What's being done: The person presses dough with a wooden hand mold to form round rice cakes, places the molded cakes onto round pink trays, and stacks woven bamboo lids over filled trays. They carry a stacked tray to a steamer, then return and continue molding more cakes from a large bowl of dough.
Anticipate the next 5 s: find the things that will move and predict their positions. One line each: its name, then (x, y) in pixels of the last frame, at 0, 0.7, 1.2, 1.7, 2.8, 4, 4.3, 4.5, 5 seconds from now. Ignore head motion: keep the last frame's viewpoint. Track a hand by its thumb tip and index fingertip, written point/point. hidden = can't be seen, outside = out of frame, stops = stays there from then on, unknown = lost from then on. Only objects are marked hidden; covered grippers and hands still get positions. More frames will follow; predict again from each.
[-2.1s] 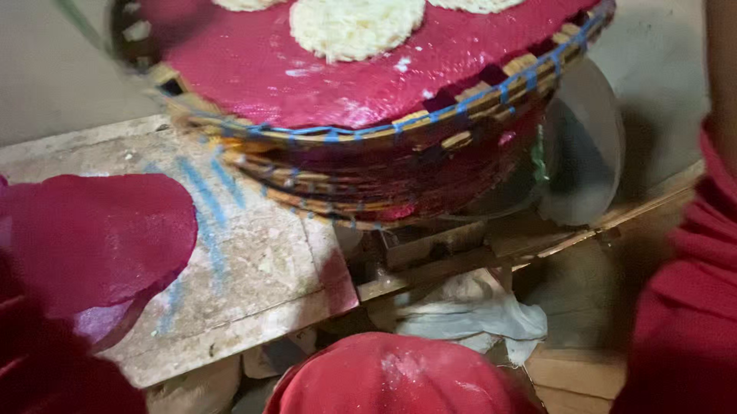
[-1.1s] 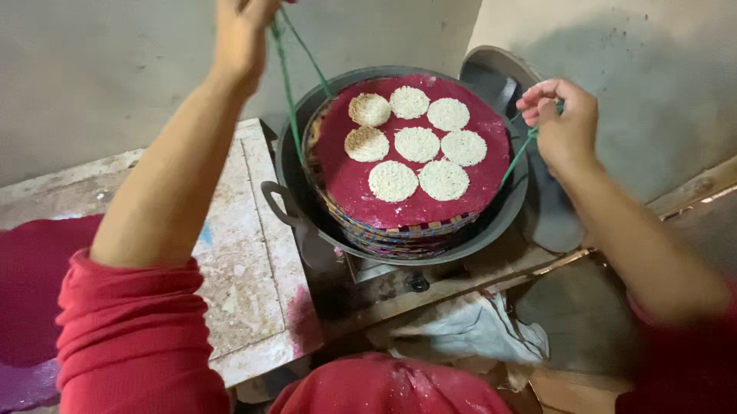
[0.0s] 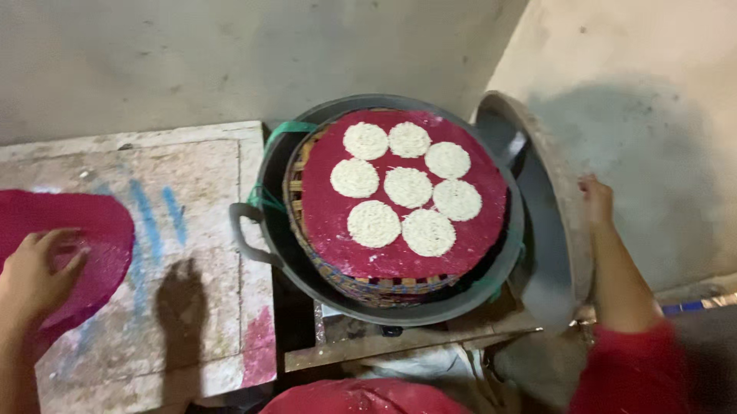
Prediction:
large metal lid with red knob: (546, 207) (268, 243) (291, 229) (258, 230) hidden hidden hidden hidden hidden
dark pink round mesh mat: (63, 247) (63, 247) (63, 247) (63, 247) (63, 247) (11, 241) (54, 252) (34, 251) (12, 244)
left hand: (90, 251)/(81, 234) (333, 310)/(341, 281) (330, 288)/(331, 257) (330, 279)/(328, 246) outside outside outside outside outside
right hand: (589, 165)/(577, 177) (459, 109)/(489, 104) (403, 120)/(431, 116) (405, 118)/(434, 119) (206, 225)/(214, 209) outside (98, 301)/(129, 288) (98, 317)/(119, 311) (85, 292)/(103, 281)

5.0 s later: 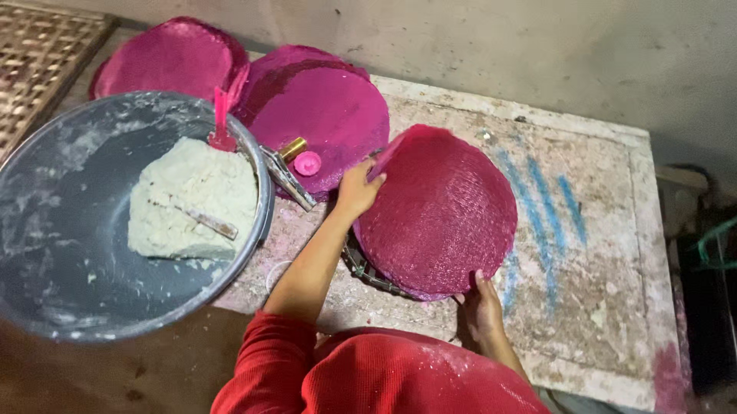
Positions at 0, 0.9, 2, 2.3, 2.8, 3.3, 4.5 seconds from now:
dark pink round mesh mat: (438, 209) (428, 204) (413, 188) stops
round bamboo tray with purple liner: (424, 219) (428, 211) (401, 203) (401, 203) (401, 203) hidden hidden
white ring mold: (283, 278) (283, 278) (298, 275) (372, 232) (369, 213) stops
wooden press half with brass barrel: (288, 173) (288, 173) (275, 121) (407, 96) (462, 124) (203, 145) (132, 314)
wooden press half with plunger: (283, 182) (283, 182) (286, 129) (422, 93) (480, 111) (211, 124) (127, 301)
left hand: (380, 177)/(372, 166) (358, 203)/(341, 192) (286, 276)/(280, 272) (359, 228)/(349, 223) (249, 384)/(238, 388) (163, 329)/(157, 303) (128, 289)/(161, 264)
right hand: (481, 274)/(474, 262) (489, 242)/(482, 232) (299, 159)/(308, 137) (399, 152)/(427, 121) (456, 177)/(445, 149) (259, 186)/(252, 179) (148, 266)/(168, 259)

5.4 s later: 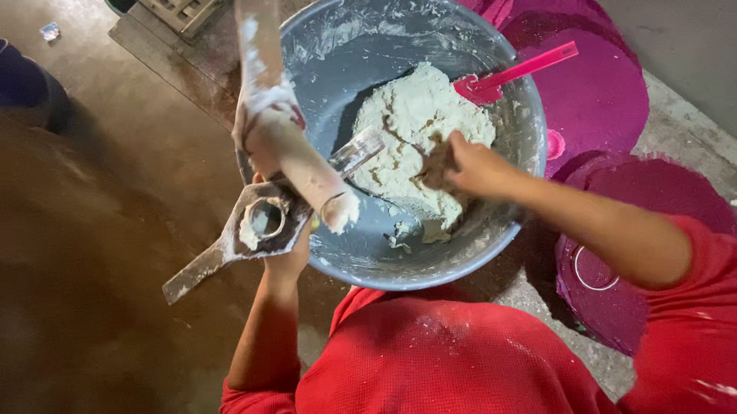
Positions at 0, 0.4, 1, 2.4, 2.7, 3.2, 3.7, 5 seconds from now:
wooden press half with brass barrel: (267, 219) (263, 223) (270, 138) (273, 125) (275, 129) (276, 129) (270, 129) (286, 129)
wooden press half with plunger: (271, 121) (263, 129) (292, 73) (287, 73) (294, 76) (292, 78) (290, 81) (302, 66)
flat wooden spatula: (435, 167) (482, 112) (496, 97) (496, 97) (496, 97) (496, 97) (496, 97) (449, 219)
lump of white dough: (417, 140) (417, 140) (412, 155) (425, 158) (419, 144) (413, 154) (411, 165) (416, 170)
left hand: (312, 202)/(289, 176) (315, 206)/(285, 175) (295, 145)/(284, 136) (300, 124)/(277, 115) (301, 129)/(281, 118) (298, 131)/(277, 121) (298, 132)/(270, 119) (307, 131)/(280, 103)
right hand: (440, 169)/(446, 149) (517, 109)/(515, 109) (344, 90)/(359, 92) (384, 163)/(376, 151) (395, 235)/(364, 210) (369, 193)/(345, 167) (400, 138)/(400, 123) (484, 212)/(475, 203)

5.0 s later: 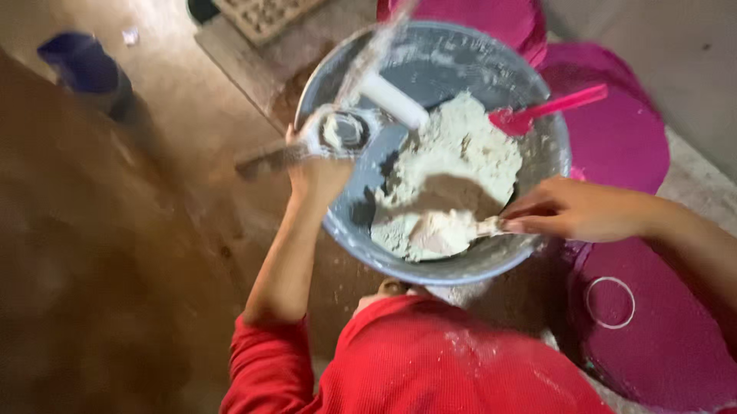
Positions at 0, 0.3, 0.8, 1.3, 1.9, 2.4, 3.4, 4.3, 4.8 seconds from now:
wooden press half with brass barrel: (342, 131) (403, 194) (381, 188) (391, 191) (371, 164) (380, 141) (567, 366) (681, 392) (631, 329)
wooden press half with plunger: (366, 80) (451, 140) (416, 142) (442, 129) (391, 85) (378, 54) outside outside (663, 325)
flat wooden spatula: (478, 228) (475, 179) (463, 197) (461, 175) (420, 134) (418, 156) (429, 186) stops
left hand: (359, 136)/(342, 109) (423, 194)/(414, 155) (409, 197)/(407, 171) (412, 190)/(400, 143) (386, 157)/(377, 126) (381, 140)/(368, 105) (586, 406)/(581, 371) (661, 245)/outside (595, 206)/(613, 228)
right hand: (511, 228)/(502, 223) (504, 190)/(512, 190) (542, 220)/(519, 206) (557, 203)/(543, 191) (476, 189)/(462, 159) (453, 191)/(441, 163) outside outside (695, 364)/(661, 404)

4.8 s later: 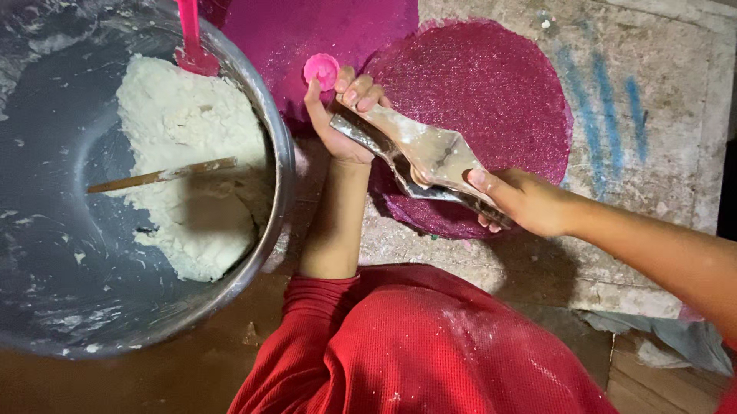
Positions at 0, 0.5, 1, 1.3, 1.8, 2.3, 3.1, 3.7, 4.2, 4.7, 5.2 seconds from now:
white ring mold: (410, 171) (410, 171) (410, 171) (410, 171) (418, 178) (422, 141) (406, 113) stops
wooden press half with brass barrel: (417, 178) (430, 156) (430, 163) (429, 164) (452, 135) (569, 148) (426, 119) (427, 105) (433, 117) (339, 158) (269, 391)
wooden press half with plunger: (438, 155) (452, 139) (457, 146) (451, 143) (503, 146) (627, 148) (445, 92) (442, 82) (449, 96) (426, 170) outside
left hand: (315, 81)/(340, 95) (335, 59)/(361, 75) (340, 73)/(365, 85) (336, 64)/(363, 79) (408, 156)/(400, 112) (418, 178)/(409, 98) (309, 27)/(356, 46) (326, 21)/(361, 43) (336, 39)/(366, 57) (389, 199)/(361, 145) (259, 350)/(265, 338)
right hand: (475, 173)/(483, 215) (486, 162)/(496, 187) (489, 164)/(503, 206) (484, 163)/(493, 199) (524, 186)/(497, 193) (627, 218)/(557, 186) (485, 107)/(499, 155) (481, 97)/(496, 121) (484, 104)/(502, 135) (465, 214)/(472, 165) outside/(343, 357)

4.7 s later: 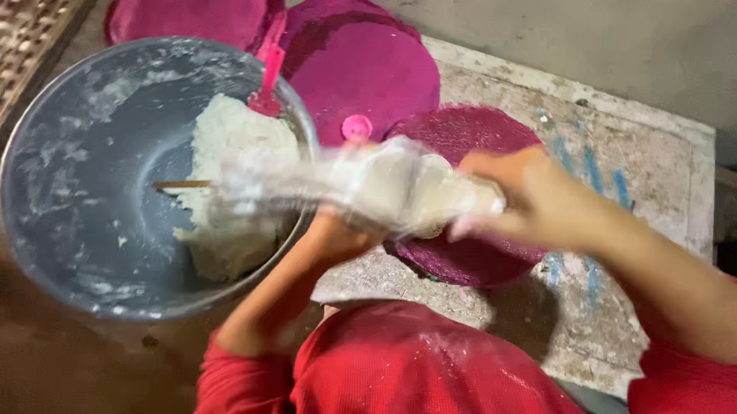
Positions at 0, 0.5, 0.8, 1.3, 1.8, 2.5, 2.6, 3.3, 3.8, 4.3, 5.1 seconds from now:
wooden press half with brass barrel: (368, 184) (275, 366) outside (62, 228) (43, 229) (184, 211) (176, 211) (73, 201) (122, 214) outside (340, 309)
wooden press half with plunger: (435, 193) (309, 362) (259, 225) (49, 147) (18, 150) (184, 136) (195, 139) (29, 125) (90, 130) outside (381, 373)
flat wooden spatula: (196, 184) (196, 184) (196, 184) (189, 162) (183, 215) (184, 193) (181, 195) (151, 217) (155, 207) (146, 196) (137, 235)
left hand: (404, 220)/(386, 179) (275, 326)/(281, 318) (40, 276)/(71, 259) (103, 215)/(62, 193) (82, 208)/(26, 188) (184, 205)/(143, 166) (199, 219)/(163, 175) (116, 202)/(49, 170) (126, 206)/(31, 160) (42, 219)/(26, 198) (353, 330)/(361, 299)
right hand: (461, 227)/(470, 196) (339, 355)/(352, 321) (299, 191)/(280, 177) (219, 166)/(219, 147) (223, 208)/(231, 206) (215, 197)/(223, 185) (216, 205)/(223, 197) (221, 212)/(198, 194) (205, 210)/(209, 194) (209, 192)/(194, 171) (379, 374)/(374, 371)

